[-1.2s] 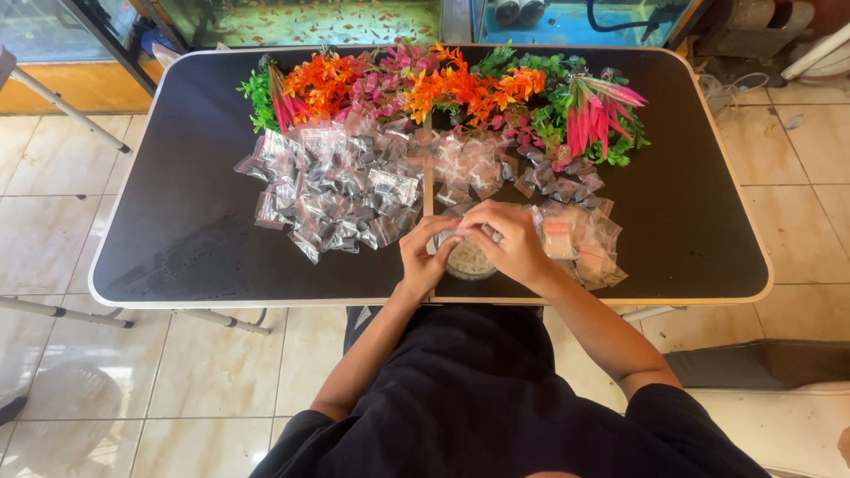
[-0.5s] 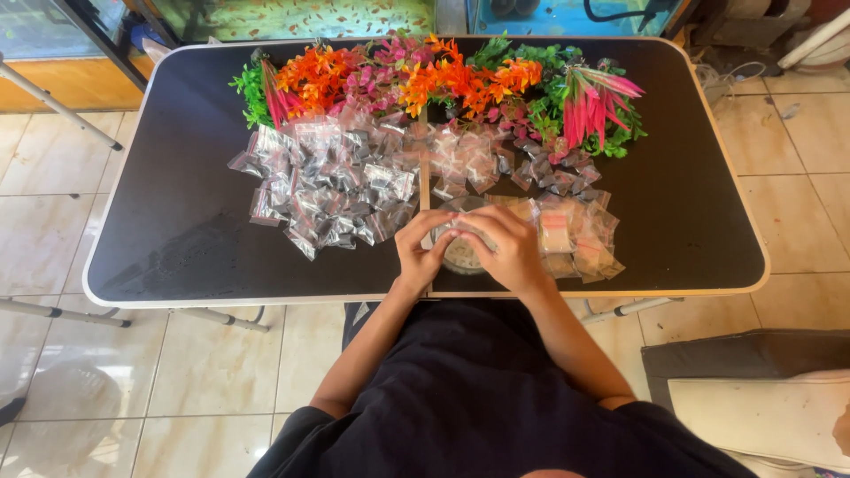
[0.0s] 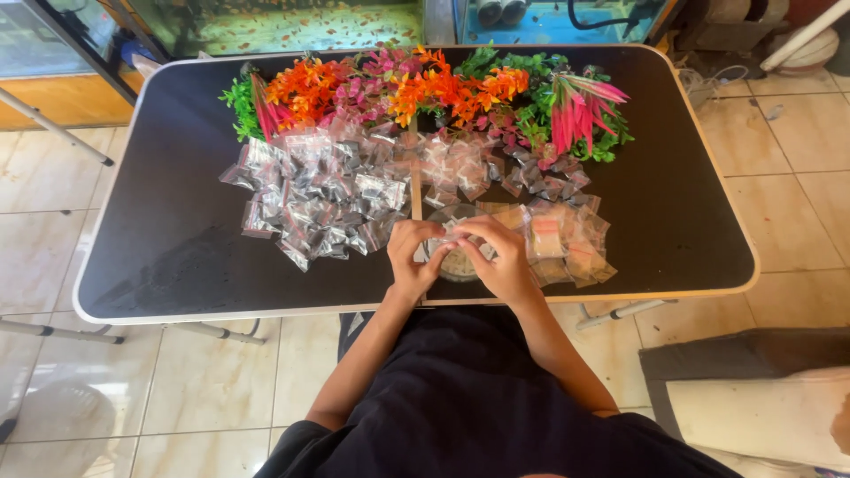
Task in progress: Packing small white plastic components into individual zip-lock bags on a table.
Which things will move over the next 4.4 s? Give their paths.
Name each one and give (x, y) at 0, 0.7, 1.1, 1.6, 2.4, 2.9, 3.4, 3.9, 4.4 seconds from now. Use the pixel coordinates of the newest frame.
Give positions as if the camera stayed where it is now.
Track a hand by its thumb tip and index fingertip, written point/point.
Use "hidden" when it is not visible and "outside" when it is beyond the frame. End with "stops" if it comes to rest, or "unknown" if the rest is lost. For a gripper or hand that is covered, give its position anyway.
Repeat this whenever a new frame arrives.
right hand: (456, 236)/(450, 230) (463, 234)/(465, 220) (460, 237)/(463, 227) (460, 238)/(461, 233) (459, 238)/(462, 218) (466, 230)/(464, 225) (463, 231)/(461, 221) (462, 234)/(453, 233) (461, 236)/(458, 235)

